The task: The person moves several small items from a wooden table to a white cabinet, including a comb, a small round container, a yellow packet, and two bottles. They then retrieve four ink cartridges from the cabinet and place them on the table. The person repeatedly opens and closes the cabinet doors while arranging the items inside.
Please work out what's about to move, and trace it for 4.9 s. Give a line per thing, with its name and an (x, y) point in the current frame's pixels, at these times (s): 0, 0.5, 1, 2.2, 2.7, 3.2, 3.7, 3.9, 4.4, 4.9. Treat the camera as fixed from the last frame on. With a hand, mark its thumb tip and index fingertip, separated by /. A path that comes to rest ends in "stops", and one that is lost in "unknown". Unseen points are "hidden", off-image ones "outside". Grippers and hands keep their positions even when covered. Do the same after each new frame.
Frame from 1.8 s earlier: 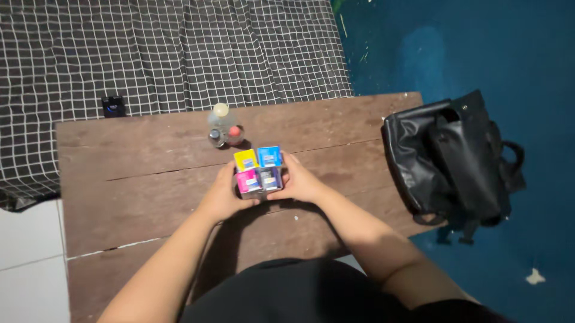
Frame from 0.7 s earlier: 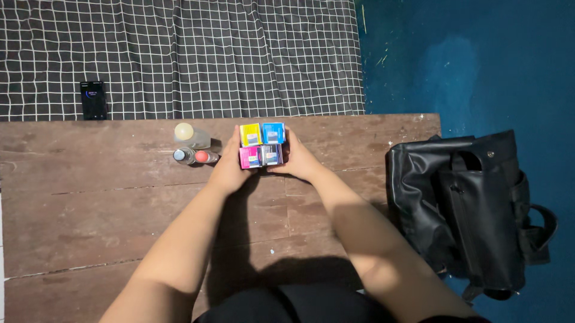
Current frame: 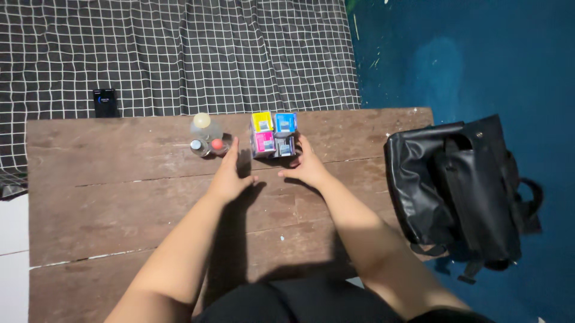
left hand: (257, 180)/(233, 138) (208, 234)/(177, 188) outside outside outside outside outside outside outside outside
right hand: (280, 175)/(296, 132) (255, 215)/(276, 166) (78, 317)/(69, 245) outside outside outside outside outside outside outside

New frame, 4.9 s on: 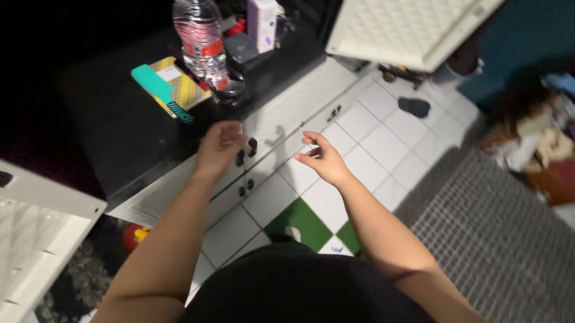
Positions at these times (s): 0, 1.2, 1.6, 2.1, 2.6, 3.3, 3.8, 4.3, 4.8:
teal comb: (161, 92) (161, 92) (161, 92) (166, 94) (162, 96) (169, 104) stops
yellow patterned packet: (176, 86) (176, 86) (176, 86) (177, 84) (169, 93) (177, 100) (176, 97) (179, 103) (178, 102)
black and red pen: (194, 78) hidden hidden (190, 67) (188, 74) (185, 78) (173, 106) (173, 115) (176, 115)
small round black container: (230, 88) (230, 88) (230, 88) (230, 88) (230, 88) (230, 88) (230, 88) (230, 94) (221, 96)
left hand: (244, 140)/(237, 127) (187, 116)/(172, 107) (187, 115)/(170, 107) (177, 105)/(168, 108) (181, 90)/(164, 108) (187, 99)/(163, 105) (188, 97)/(166, 107) (193, 103)/(168, 105) (196, 98)/(169, 102)
right hand: (297, 157)/(304, 134) (198, 101)/(201, 79) (196, 102)/(196, 82) (201, 104)/(197, 89) (204, 102)/(197, 91) (205, 94)/(201, 89) (216, 118)/(204, 110) (235, 95)/(233, 72) (226, 102)/(221, 76)

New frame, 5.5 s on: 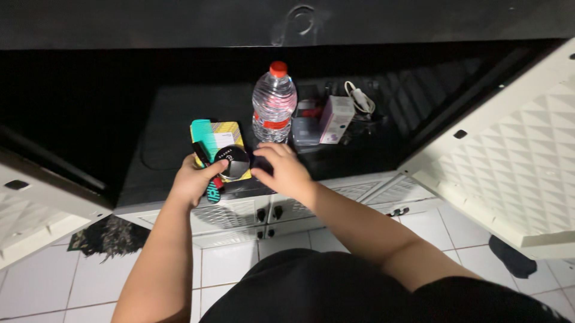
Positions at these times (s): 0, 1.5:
teal comb: (206, 154) (220, 167)
yellow patterned packet: (225, 148) (242, 158)
black and red pen: (208, 164) (224, 175)
small round black container: (233, 161) (249, 176)
flat dark gray case: (306, 130) (306, 154)
left hand: (226, 162)/(218, 155) (242, 176)/(226, 164)
right hand: (254, 173)/(256, 152) (305, 166)/(314, 152)

